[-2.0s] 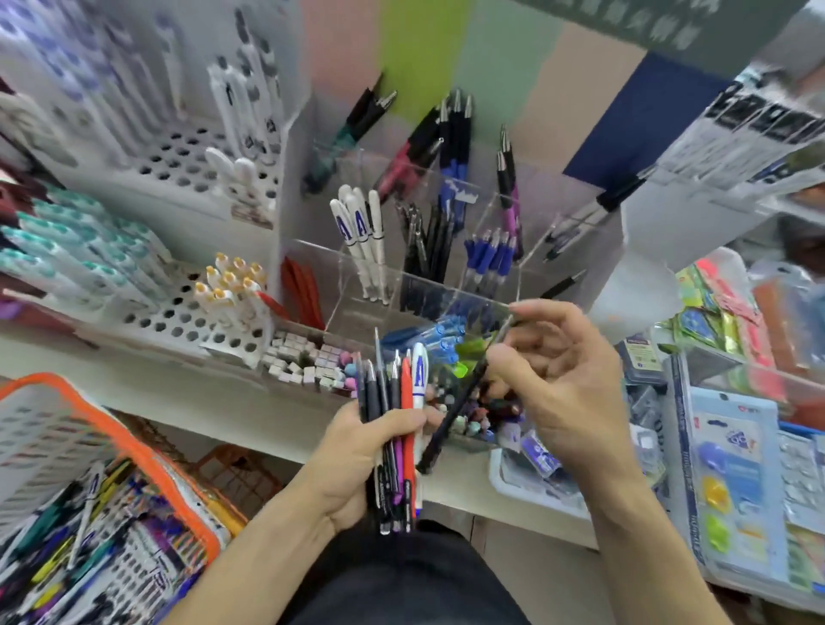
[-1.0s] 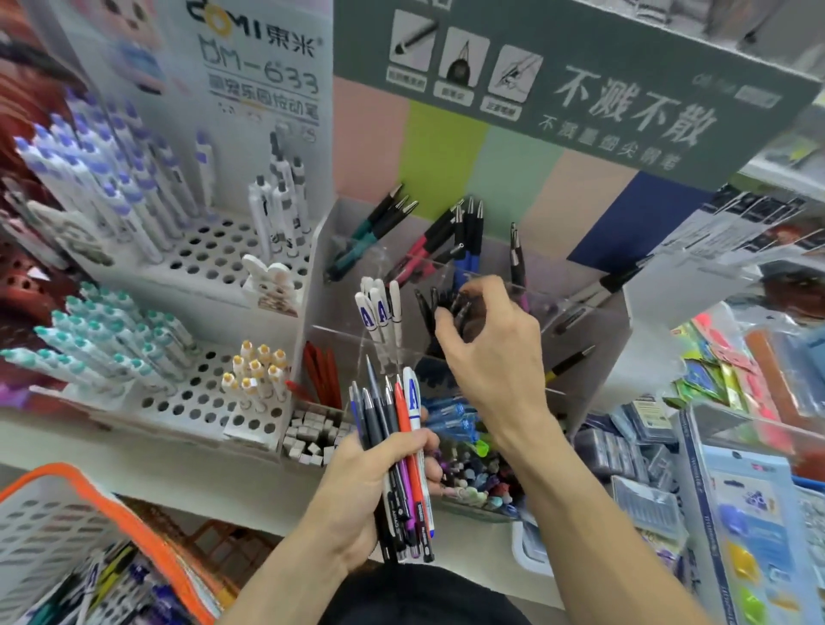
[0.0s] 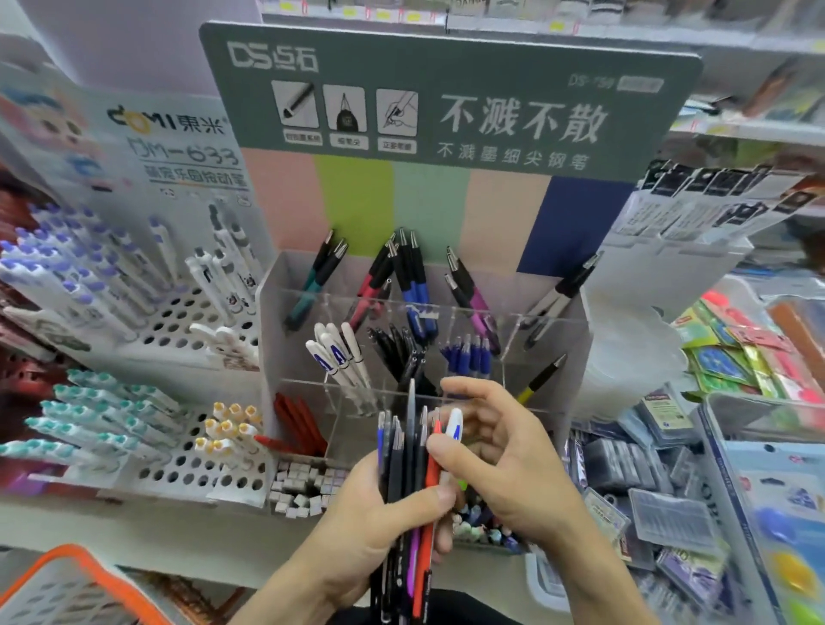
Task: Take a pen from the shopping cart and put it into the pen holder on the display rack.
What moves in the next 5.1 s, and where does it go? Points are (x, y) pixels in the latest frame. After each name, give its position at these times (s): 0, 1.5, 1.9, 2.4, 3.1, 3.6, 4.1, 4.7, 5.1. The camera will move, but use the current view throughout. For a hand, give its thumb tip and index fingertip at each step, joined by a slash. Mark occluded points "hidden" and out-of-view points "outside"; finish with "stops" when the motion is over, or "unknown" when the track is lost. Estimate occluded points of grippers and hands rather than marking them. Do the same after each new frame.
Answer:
first bunch of assorted pens: (406, 513) (395, 505) (404, 510) (374, 529) (380, 547) (375, 552) (388, 556) (302, 579) (287, 590)
white pen with blue clip: (446, 474) (423, 495) (431, 500) (402, 326) (359, 367) hidden hidden hidden hidden
orange-red pen: (428, 515) (412, 505) (420, 513) (391, 525) (398, 543) (394, 545) (435, 518) (294, 429) (283, 427)
purple pen with black grip: (418, 515) (398, 508) (406, 513) (380, 531) (387, 548) (379, 554) (396, 553) (307, 577) (297, 586)
left hand: (465, 489)/(452, 484) (445, 475)/(447, 487) (454, 487)/(450, 475) (422, 479)/(411, 491) (428, 510)/(418, 498) (422, 515)/(433, 516) (434, 518)/(442, 522) (340, 522)/(323, 555) (326, 525)/(312, 561)
right hand: (432, 439)/(438, 389) (440, 404)/(453, 355) (424, 438)/(432, 416) (417, 315)/(433, 281) (355, 333)/(360, 324) (388, 429)/(388, 405) (439, 447)/(443, 434) (301, 412)/(291, 388) (288, 417)/(282, 400)

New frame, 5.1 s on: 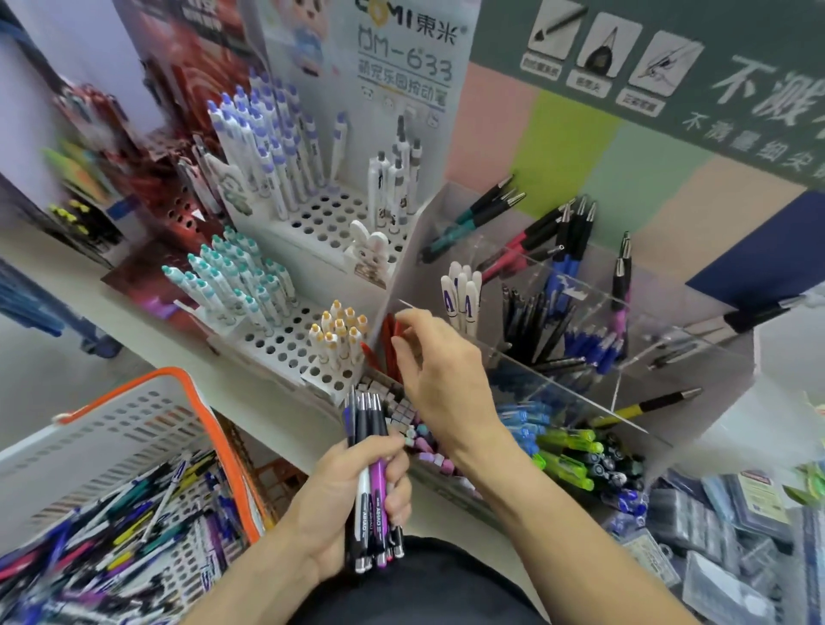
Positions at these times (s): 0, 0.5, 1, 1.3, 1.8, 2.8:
first bunch of assorted pens: (369, 482) (393, 494) (414, 492) (427, 489) (439, 495) (448, 497)
purple pen with black grip: (378, 483) (399, 495) (434, 504) (462, 496) (709, 295) (630, 294)
left hand: (418, 444)/(393, 469) (437, 457)/(440, 475) (462, 485)/(472, 481) (480, 471)/(491, 482) (488, 485)/(490, 466) (497, 485)/(494, 484)
right hand: (399, 339)/(399, 322) (408, 403)/(405, 411) (459, 422)/(453, 408) (485, 427)/(494, 404) (775, 263)/(818, 253) (643, 234)/(659, 269)

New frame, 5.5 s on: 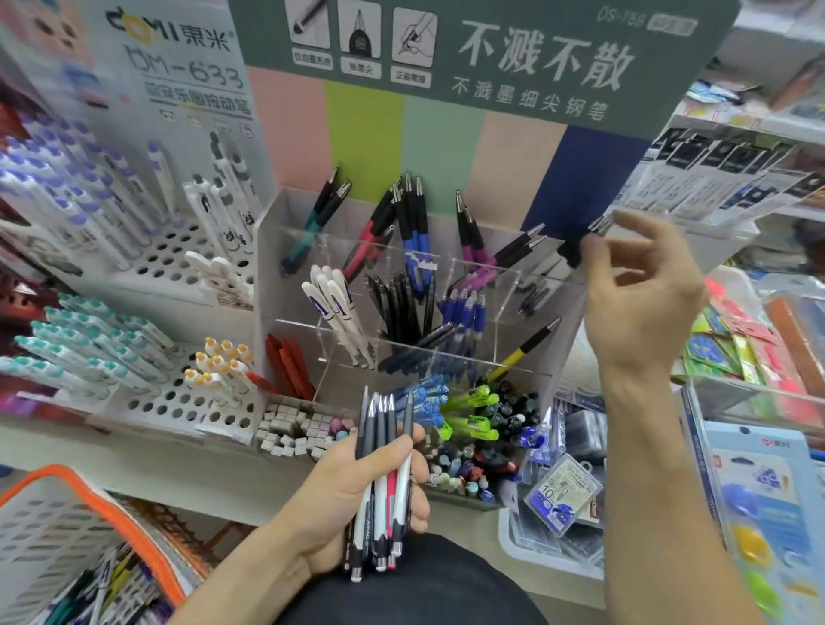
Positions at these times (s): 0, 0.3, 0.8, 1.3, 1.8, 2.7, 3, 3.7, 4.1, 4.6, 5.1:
first bunch of assorted pens: (380, 485) (383, 483) (394, 488) (391, 491) (387, 491) (379, 490) (369, 485) (357, 484) (351, 482) (351, 475) (363, 481)
white pen with black grip: (404, 474) (407, 472) (427, 481) (679, 237) (566, 265) hidden hidden hidden hidden hidden hidden
pink pen with black grip: (391, 487) (393, 484) (408, 492) (411, 492) (408, 493) (413, 480) (485, 236) (373, 235) (377, 225) (372, 231) (372, 231)
pair of white pens with black grips: hidden hidden hidden hidden hidden hidden hidden hidden hidden (364, 476) (385, 483)
blue pen: hidden hidden hidden (395, 462) (388, 468) (384, 468) hidden hidden hidden hidden (354, 474)
left hand: (417, 445)/(428, 437) (426, 438)/(431, 433) (437, 451)/(455, 479) (438, 461)/(458, 468) (434, 455)/(452, 454) (427, 441)/(440, 477) (396, 418)/(407, 442) (390, 430)/(402, 442) (383, 428)/(395, 441) (380, 449)/(405, 428) (412, 454)/(422, 432)
right hand: (607, 230)/(627, 206) (612, 250)/(630, 227) (431, 418)/(432, 402) (733, 223)/(764, 205) (592, 242)/(618, 215) (425, 406)/(432, 401) (536, 198)/(549, 191) (383, 191)/(393, 185) (383, 190)/(412, 180) (366, 270)/(368, 275) (373, 424)/(387, 408)

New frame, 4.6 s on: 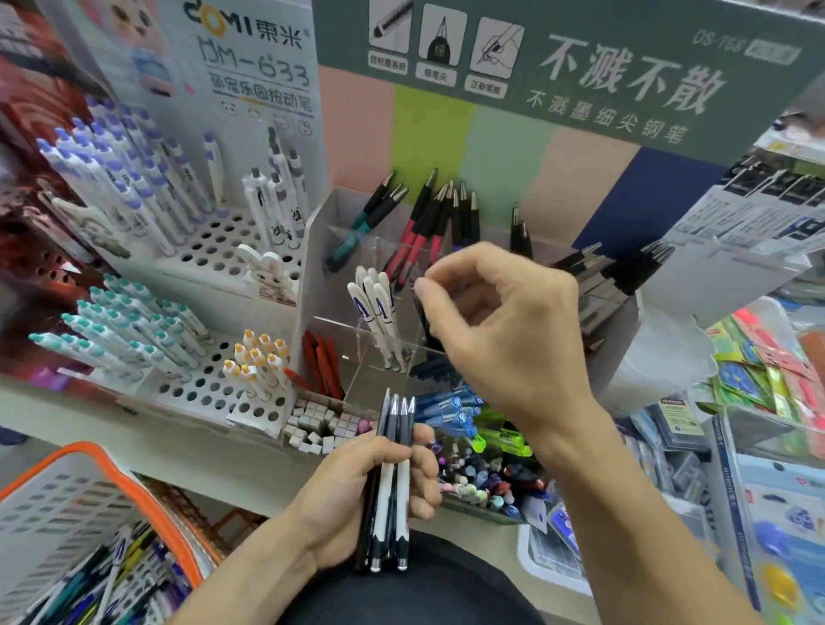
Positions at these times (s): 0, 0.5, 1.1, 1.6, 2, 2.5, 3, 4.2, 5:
first bunch of assorted pens: (388, 483) (404, 491) (400, 483) (415, 486) (423, 487) (418, 489) (413, 486) (411, 492) (383, 470)
pair of white pens with black grips: (401, 485) (426, 495) (637, 296) (611, 287) hidden hidden hidden hidden hidden
white pen with black grip: hidden hidden (408, 489) (432, 490) (437, 491) (503, 421) (615, 287) hidden hidden
teal pen with black grip: hidden hidden hidden (413, 498) (421, 491) (425, 491) (422, 486) (467, 453) (374, 219)
blue pen: hidden (396, 483) (403, 476) (414, 478) (420, 482) (419, 484) (416, 483) (417, 498) (388, 473)
slim black pen: hidden hidden (392, 476) (401, 479) (406, 481) (405, 483) (402, 485) (406, 487) (377, 469)
left hand: (420, 459)/(442, 439) (458, 469)/(462, 446) (436, 429)/(440, 458) (461, 455)/(461, 451) (455, 458)/(465, 456) (460, 446)/(463, 474) (453, 455)/(463, 459) (458, 454)/(474, 463) (417, 434)/(431, 437)
right hand: (428, 280)/(429, 286) (413, 433)/(427, 418) (689, 268)/(712, 270) (661, 255)/(674, 250) (512, 373)/(516, 366) (532, 386)/(547, 363) (678, 245)/(689, 241) (492, 408)/(512, 396) (413, 169)/(426, 166)

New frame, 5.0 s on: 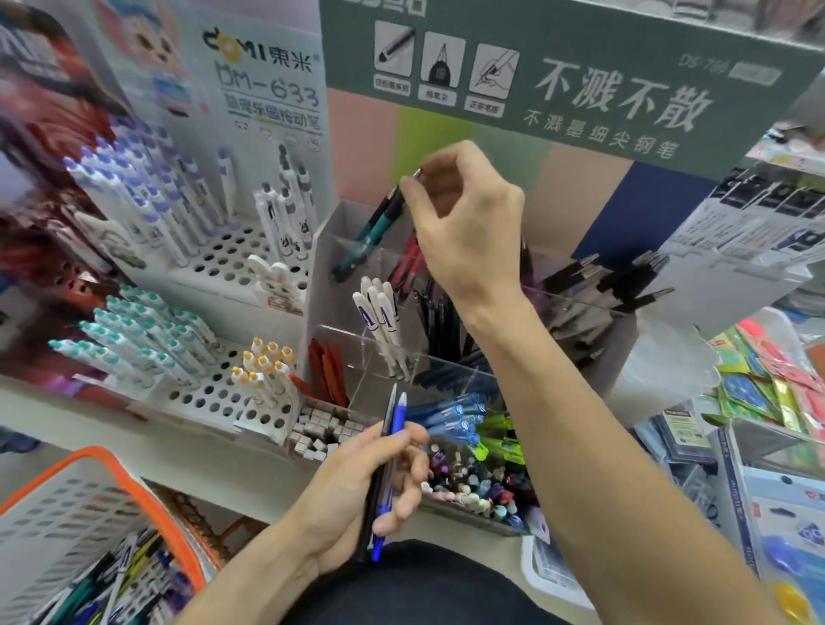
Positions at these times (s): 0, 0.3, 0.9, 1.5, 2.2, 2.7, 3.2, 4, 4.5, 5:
blue pen: (389, 477) (388, 475) (408, 457) (570, 332) hidden hidden hidden hidden hidden hidden
slim black pen: (378, 473) (375, 473) (396, 440) (412, 453) (456, 402) (538, 348) (460, 327) hidden hidden hidden
left hand: (417, 438)/(432, 442) (411, 439)/(438, 437) (428, 431)/(446, 453) (434, 447)/(447, 430) (444, 449)/(452, 417) (441, 367)/(408, 310) (461, 340)/(444, 279) (452, 318)/(427, 273) (441, 317)/(437, 274) (229, 407)/(226, 402)
right hand: (413, 181)/(426, 179) (397, 201)/(396, 179) (435, 410)/(437, 399) (599, 321)/(606, 308) (486, 378)/(493, 370) (549, 350)/(553, 332) (473, 319)/(480, 294) (490, 328)/(498, 282) (465, 320)/(472, 288) (283, 425)/(279, 419)

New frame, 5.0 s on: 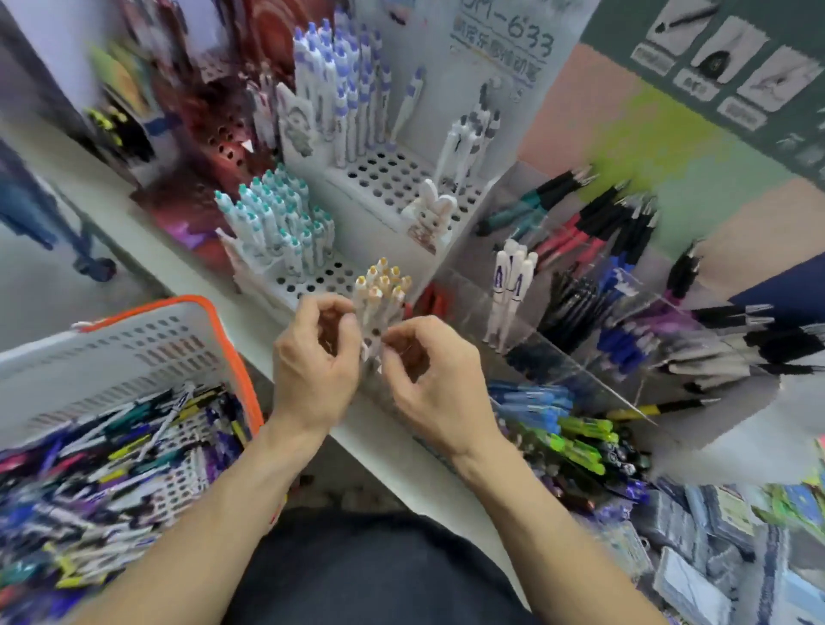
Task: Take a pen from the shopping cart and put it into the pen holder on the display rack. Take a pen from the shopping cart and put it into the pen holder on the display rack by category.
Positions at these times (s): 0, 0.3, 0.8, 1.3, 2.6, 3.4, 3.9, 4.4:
second bunch of assorted pens: hidden hidden (149, 458) (151, 466) (113, 497) (116, 499) (114, 512) (123, 543)
left hand: (348, 313)/(349, 307) (170, 437)/(162, 430) (143, 490)/(99, 444) (151, 491)/(130, 453) (146, 478)/(142, 461) (144, 474)/(145, 474) (149, 489)/(149, 478) (161, 539)/(164, 544)
right hand: (389, 346)/(389, 340) (201, 443)/(200, 433) (178, 459)/(163, 418) (171, 456)/(156, 429) (88, 446)/(96, 443) (80, 469)/(79, 402) (49, 516)/(81, 434) (85, 511)/(104, 475)

